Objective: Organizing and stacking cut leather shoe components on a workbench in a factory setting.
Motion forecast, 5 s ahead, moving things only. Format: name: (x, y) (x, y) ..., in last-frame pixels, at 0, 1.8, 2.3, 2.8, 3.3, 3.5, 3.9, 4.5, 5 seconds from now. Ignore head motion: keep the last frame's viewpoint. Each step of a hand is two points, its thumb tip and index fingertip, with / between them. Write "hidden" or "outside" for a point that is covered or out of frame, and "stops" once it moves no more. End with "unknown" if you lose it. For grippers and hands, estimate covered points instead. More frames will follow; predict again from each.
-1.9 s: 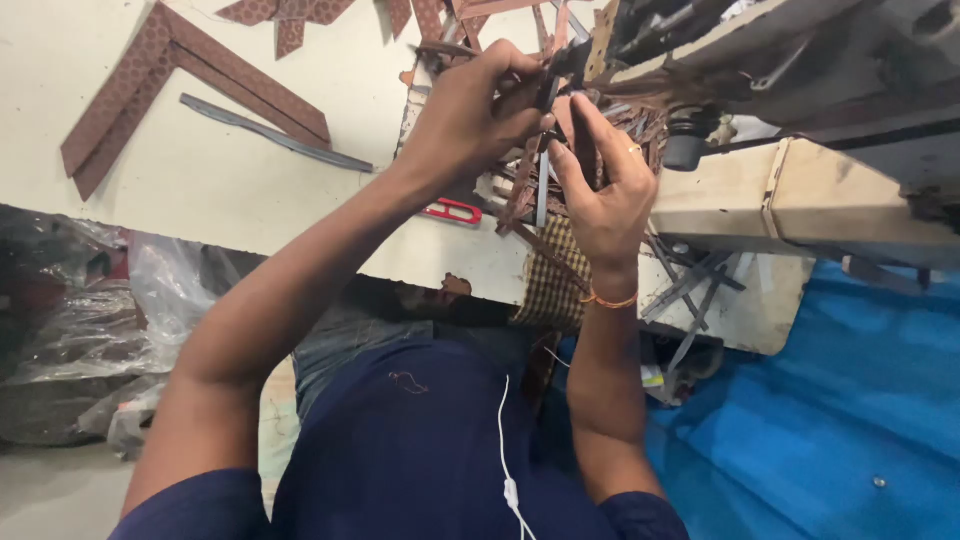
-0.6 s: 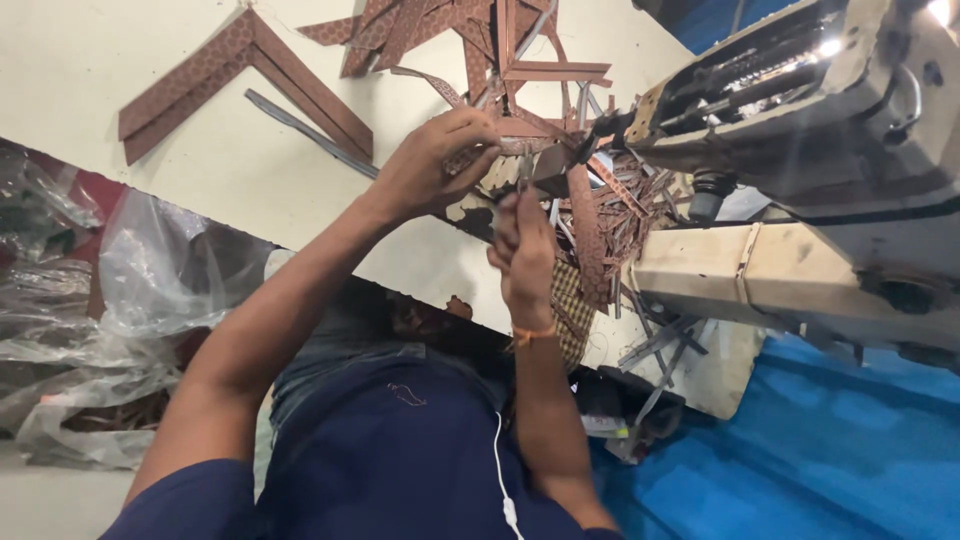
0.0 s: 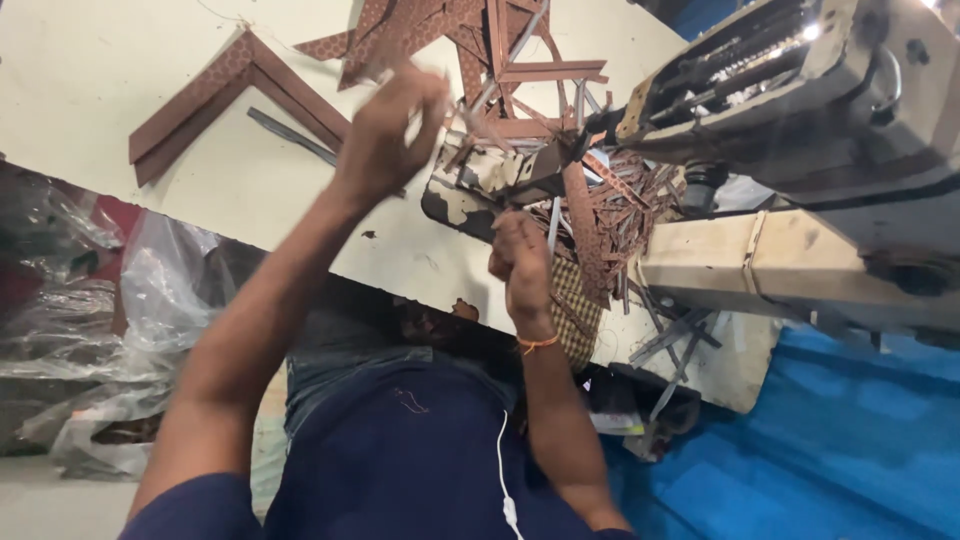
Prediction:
red thread snips: (506, 213) (451, 215) stops
V-shaped brown leather strap: (569, 150) (479, 55) (506, 116) (506, 116) hidden hidden hidden hidden hidden
V-shaped brown leather strap: (249, 56) (249, 56) (249, 56) (277, 75) (482, 267) (481, 261) (486, 270) (479, 278) (479, 280)
thin gray trim strip: hidden hidden hidden (568, 236) hidden hidden hidden (486, 244) (492, 240)
left hand: (440, 103)/(441, 95) (518, 81)/(507, 104) (285, 86)/(284, 87) (275, 92)/(264, 76) (485, 265)/(491, 246) (479, 250)/(480, 239) (482, 261)/(479, 242) (472, 261)/(471, 250) (471, 270)/(469, 257)

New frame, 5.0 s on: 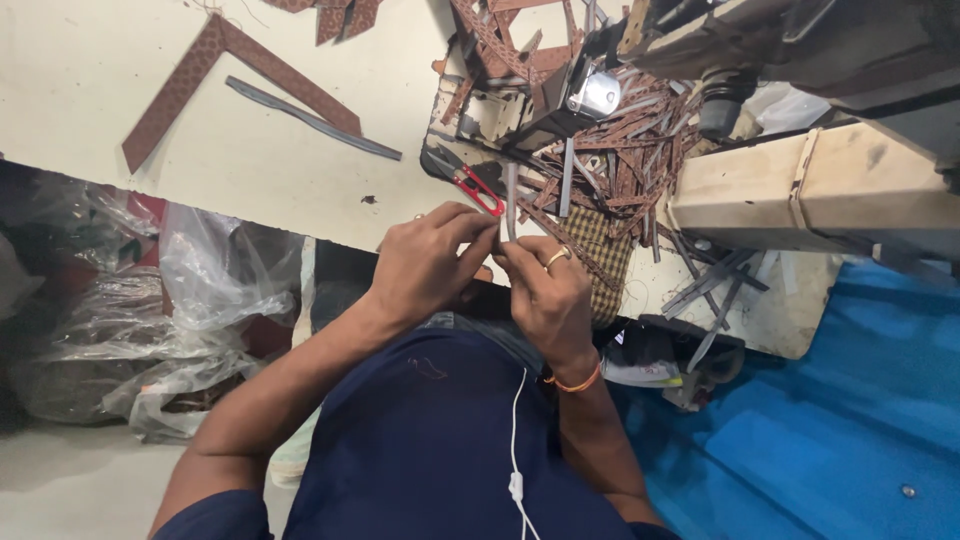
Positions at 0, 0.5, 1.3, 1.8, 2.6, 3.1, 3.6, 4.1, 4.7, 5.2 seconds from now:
V-shaped brown leather strap: (498, 247) (509, 237) (511, 234) (512, 235) (508, 246) (500, 264) (504, 255) (528, 235) (563, 274) (575, 274)
thin gray trim strip: (511, 202) (533, 218) hidden hidden hidden hidden (503, 223) (533, 211) (566, 198) (528, 243)
left hand: (491, 237)/(488, 223) (480, 238)/(473, 218) (458, 220)/(464, 192) (481, 271)/(507, 240) (507, 253)/(500, 235) (485, 247)/(496, 237) (496, 247)/(487, 234) (441, 212)/(442, 208) (489, 228)/(501, 234) (516, 232)/(525, 230)
right hand: (508, 262)/(508, 245) (521, 257)/(523, 252) (525, 258)/(515, 264) (527, 257)/(516, 264) (520, 264)/(511, 266) (508, 267)/(501, 264) (510, 263)/(512, 255) (538, 255)/(536, 254) (565, 247)/(578, 215) (520, 252)/(516, 230)

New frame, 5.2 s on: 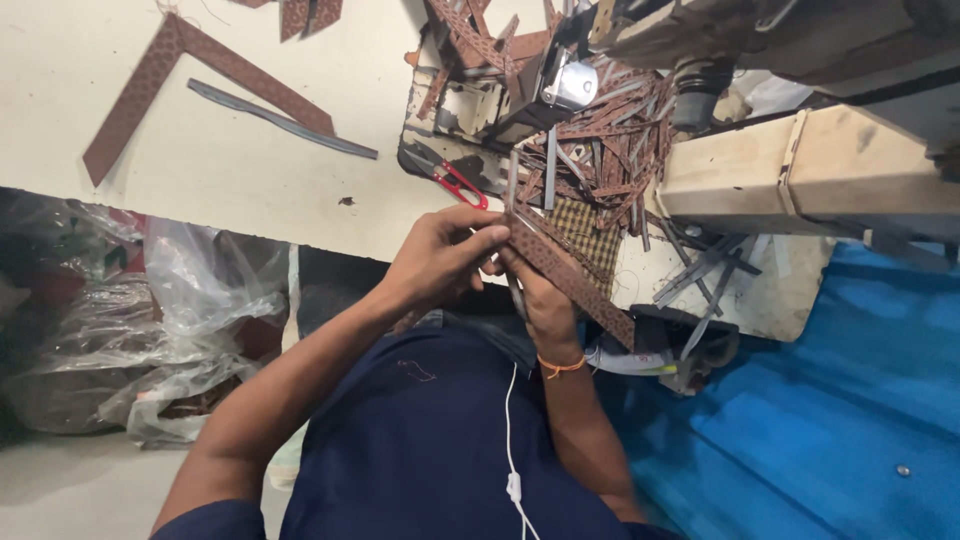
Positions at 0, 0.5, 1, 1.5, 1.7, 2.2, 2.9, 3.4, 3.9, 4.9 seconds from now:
V-shaped brown leather strap: (562, 270) (540, 239) (520, 276) (516, 287) (521, 280) (521, 282) (525, 286) (555, 213) (572, 123) (583, 97)
thin gray trim strip: (513, 240) (504, 239) (522, 224) (516, 243) (518, 248) (520, 247) (517, 238) (551, 157) (524, 161) (541, 134)
left hand: (500, 231)/(510, 227) (495, 210)/(505, 195) (510, 265)/(519, 246) (503, 279)/(508, 263) (504, 278)/(508, 261) (511, 282)/(504, 261) (503, 272)/(498, 260) (535, 185)/(524, 156) (538, 102)/(525, 78) (542, 83)/(540, 39)
right hand: (506, 250)/(501, 227) (523, 280)/(513, 265) (527, 244)/(530, 231) (526, 237)/(529, 227) (524, 237)/(533, 225) (530, 224)/(558, 210) (529, 212)/(551, 203) (530, 227)/(560, 176) (553, 143)/(572, 95) (565, 124)/(590, 71)

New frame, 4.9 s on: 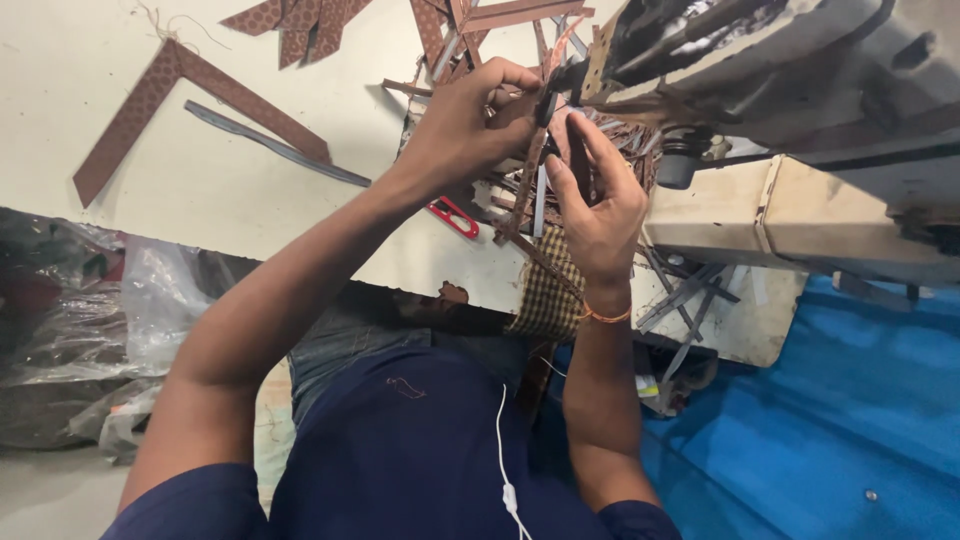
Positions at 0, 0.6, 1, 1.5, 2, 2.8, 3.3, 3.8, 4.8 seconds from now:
red thread snips: (450, 214) (450, 214) (465, 204) (482, 193) (471, 206) (456, 217) stops
V-shaped brown leather strap: hidden (491, 103) (489, 103) (419, 118) (456, 8) hidden hidden hidden hidden
V-shaped brown leather strap: (571, 138) (542, 141) (542, 141) (542, 141) (542, 141) (528, 90) (535, 71) (454, 28) (501, 91)
V-shaped brown leather strap: (174, 56) (174, 56) (174, 56) (174, 56) (174, 56) (174, 56) (174, 56) (174, 56) (184, 21)
left hand: (533, 121)/(531, 82) (520, 199)/(515, 178) (501, 129)/(508, 90) (458, 178)/(445, 161) (457, 63)/(457, 5) (530, 161)/(532, 108) (518, 118)/(532, 110) (480, 55)/(484, 81) (186, 41)/(158, 29)
right hand: (553, 160)/(577, 113) (514, 333)/(514, 312) (425, 222)/(439, 194) (504, 198)/(483, 207) (464, 217)/(463, 212) (560, 181)/(569, 118) unknown

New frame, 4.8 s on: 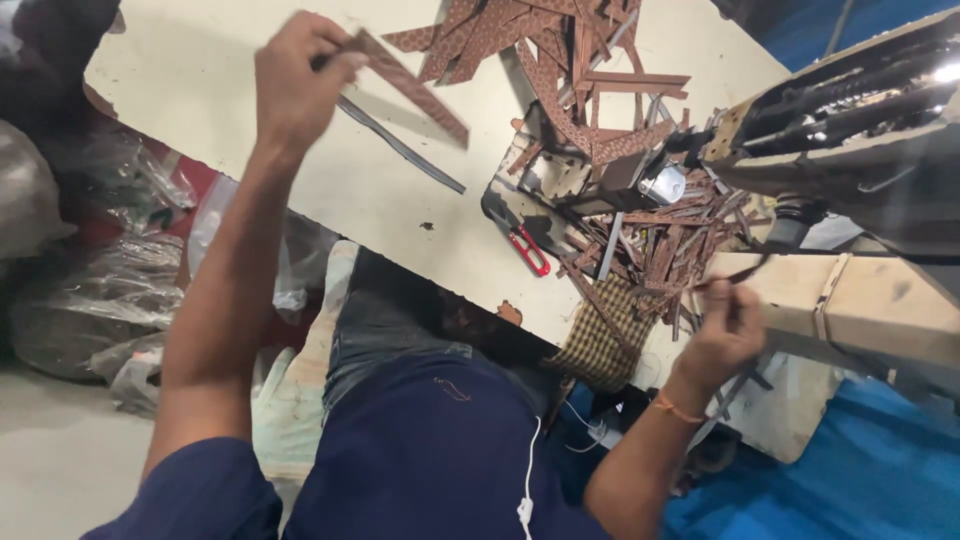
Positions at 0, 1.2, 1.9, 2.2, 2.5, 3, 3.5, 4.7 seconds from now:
V-shaped brown leather strap: (365, 48) (567, 321) (553, 330) (542, 342) (551, 335) (550, 334) (568, 329) (562, 314)
thin gray trim strip: (742, 272) (563, 403) hidden hidden hidden hidden (572, 410) (552, 403)
left hand: (356, 62)/(337, 48) (555, 302)/(565, 286) (560, 305)/(547, 314) (530, 227)/(530, 238) (547, 260)/(539, 274) (537, 322)/(545, 304) (485, 232)/(486, 222) (534, 340)/(552, 316)
right hand: (720, 278)/(720, 273) (572, 328)/(557, 339) (557, 343)/(558, 329) (555, 352)/(553, 343) (562, 349)/(558, 341) (557, 352)/(554, 348) (576, 343)/(567, 352) (567, 333)/(555, 331)

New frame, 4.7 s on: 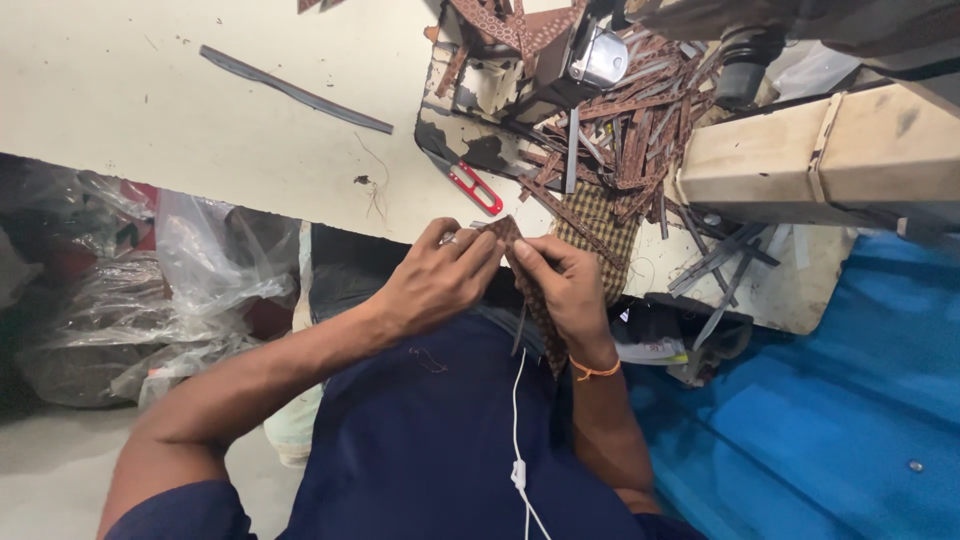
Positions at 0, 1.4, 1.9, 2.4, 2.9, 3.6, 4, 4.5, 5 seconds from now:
V-shaped brown leather strap: (506, 231) (504, 237) (519, 250) (559, 276) (556, 290) (557, 232) (550, 222) (536, 255) (542, 267)
thin gray trim strip: (521, 327) (520, 327) (557, 255) (513, 180) (510, 193) (506, 210) (501, 210) (540, 205) (538, 214)
left hand: (484, 267)/(495, 236) (464, 207)/(436, 183) (451, 211)/(465, 215) (502, 230)/(516, 219) (505, 230)/(520, 219) (501, 182)/(508, 167) (498, 175)/(505, 153) (510, 229)/(526, 216) (514, 248)/(521, 216)
right hand: (520, 249)/(508, 251) (519, 253)/(509, 261) (558, 234)/(577, 194) (519, 240)/(526, 225) (529, 239)/(537, 222) (507, 264)/(499, 250) (499, 271)/(492, 261) (532, 226)/(540, 211) (534, 231)/(539, 222)

